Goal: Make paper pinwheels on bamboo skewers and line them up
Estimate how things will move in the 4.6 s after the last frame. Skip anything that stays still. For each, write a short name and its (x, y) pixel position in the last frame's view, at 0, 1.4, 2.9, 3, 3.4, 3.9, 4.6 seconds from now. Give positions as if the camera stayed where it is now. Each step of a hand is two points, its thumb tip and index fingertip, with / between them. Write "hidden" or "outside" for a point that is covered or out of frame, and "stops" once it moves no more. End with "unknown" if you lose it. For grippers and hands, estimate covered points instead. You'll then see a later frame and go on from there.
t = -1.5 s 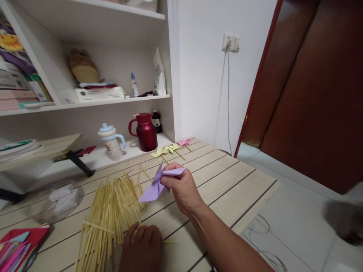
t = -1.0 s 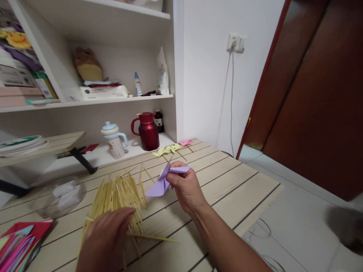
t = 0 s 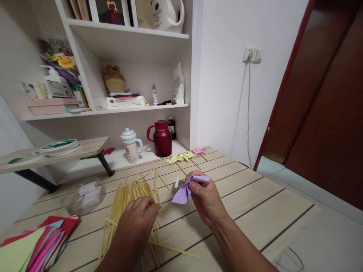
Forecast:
purple paper pinwheel: (188, 187) (200, 190) (206, 184) (206, 183) (202, 185) (196, 190) (190, 191)
short bamboo skewer: hidden hidden hidden hidden hidden (94, 230) (123, 210)
left hand: (154, 215)/(157, 216) (166, 205)/(169, 210) unknown
right hand: (188, 184)/(190, 181) (199, 185)/(203, 183) (207, 181)/(206, 180) (207, 180)/(207, 180) (203, 182)/(202, 180) (195, 189)/(195, 186) (191, 190)/(192, 187)

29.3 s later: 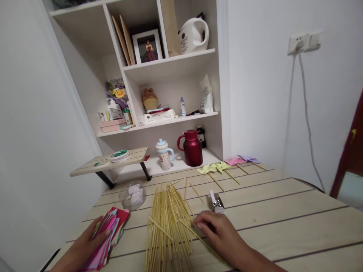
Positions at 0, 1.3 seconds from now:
long bamboo skewer: (199, 237) (191, 230)
right hand: (199, 224)/(197, 231) (203, 239)/(196, 245)

